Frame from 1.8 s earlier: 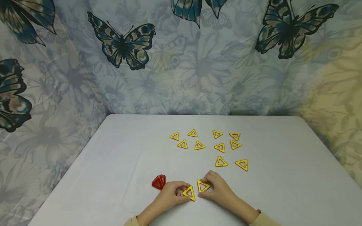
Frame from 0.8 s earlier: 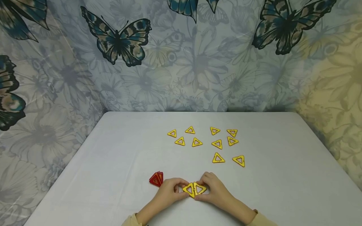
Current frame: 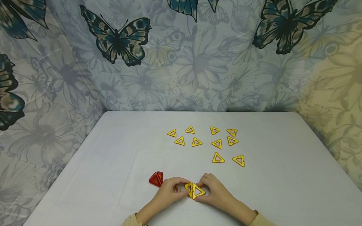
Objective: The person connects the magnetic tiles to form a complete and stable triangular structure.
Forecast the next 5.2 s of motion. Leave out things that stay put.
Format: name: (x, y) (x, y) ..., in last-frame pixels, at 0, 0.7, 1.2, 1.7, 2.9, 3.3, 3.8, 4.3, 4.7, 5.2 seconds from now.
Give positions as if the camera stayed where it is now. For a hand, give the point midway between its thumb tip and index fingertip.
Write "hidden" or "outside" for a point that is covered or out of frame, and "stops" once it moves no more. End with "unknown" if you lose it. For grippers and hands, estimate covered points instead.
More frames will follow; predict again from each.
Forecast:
yellow and red triangular magnetic tile: (218, 158) (218, 158) (218, 158) (218, 158) (217, 162) (217, 164) (219, 169) (214, 176) (210, 182) (207, 186)
right hand: (200, 195) (200, 196) (202, 197) (221, 162) (220, 162) (221, 166) (223, 166) (221, 172) (217, 177) (213, 182)

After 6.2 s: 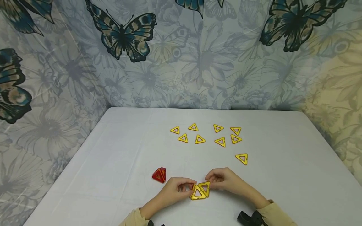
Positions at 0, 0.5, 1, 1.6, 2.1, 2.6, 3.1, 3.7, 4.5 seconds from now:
yellow and red triangular magnetic tile: (205, 188) (201, 187) (200, 188) (199, 187) (198, 187) (198, 187) (197, 187) (195, 186) (197, 189)
right hand: (212, 185) (208, 185) (206, 187) (203, 190) (203, 191) (203, 191) (202, 193) (203, 189) (204, 194)

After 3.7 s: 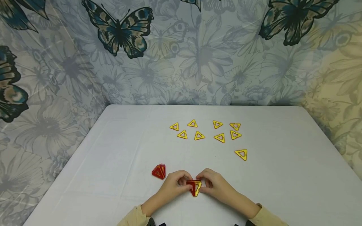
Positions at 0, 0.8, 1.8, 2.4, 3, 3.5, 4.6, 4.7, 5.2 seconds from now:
yellow and red triangular magnetic tile: (191, 186) (195, 189) (196, 190) (196, 190) (197, 190) (198, 190) (197, 191) stops
right hand: (202, 185) (204, 190) (204, 187) (202, 188) (203, 189) (217, 173) (249, 156) stops

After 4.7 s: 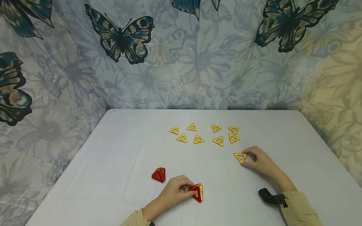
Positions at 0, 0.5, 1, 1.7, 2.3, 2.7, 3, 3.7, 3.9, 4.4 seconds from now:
yellow and red triangular magnetic tile: (240, 158) (241, 157) (239, 157) (229, 163) (218, 171) (215, 176) (213, 179) (207, 185) stops
right hand: (247, 159) (245, 159) (244, 160) (234, 167) (223, 175) (221, 180) (218, 183) (213, 190) (212, 190) (209, 188)

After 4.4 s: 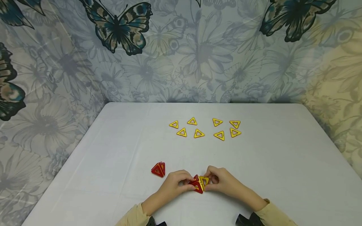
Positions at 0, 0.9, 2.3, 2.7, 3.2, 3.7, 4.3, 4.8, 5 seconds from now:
yellow and red triangular magnetic tile: (196, 186) (196, 185) (196, 186) (196, 186) (195, 184) (191, 175) (183, 169) (175, 163) (173, 163)
yellow and red triangular magnetic tile: (199, 183) (198, 183) (198, 185) (198, 185) (198, 183) (193, 174) (184, 168) (176, 162) (174, 161)
yellow and red triangular magnetic tile: (196, 182) (196, 182) (195, 183) (195, 184) (195, 182) (190, 173) (182, 167) (174, 161) (172, 162)
yellow and red triangular magnetic tile: (204, 182) (201, 183) (200, 184) (200, 184) (199, 182) (193, 174) (184, 167) (176, 162) (175, 162)
red magnetic tile pyramid: (159, 169) (159, 169) (159, 169) (159, 169) (159, 169) (159, 169) (158, 169) (152, 166) (152, 166)
left hand: (199, 186) (200, 185) (198, 187) (199, 187) (199, 184) (194, 176) (186, 170) (178, 165) (176, 165)

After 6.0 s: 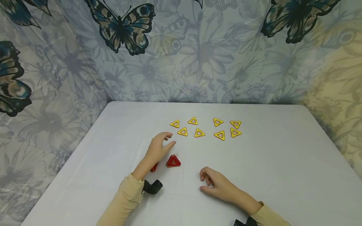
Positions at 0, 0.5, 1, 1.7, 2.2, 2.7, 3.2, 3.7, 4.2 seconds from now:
yellow triangular magnetic tile: (183, 132) (183, 132) (183, 132) (184, 132) (183, 135) (184, 137) (190, 143) (200, 154) (197, 161)
left hand: (179, 140) (192, 134) (191, 133) (189, 134) (189, 136) (190, 140) (196, 147) (206, 158) (205, 163)

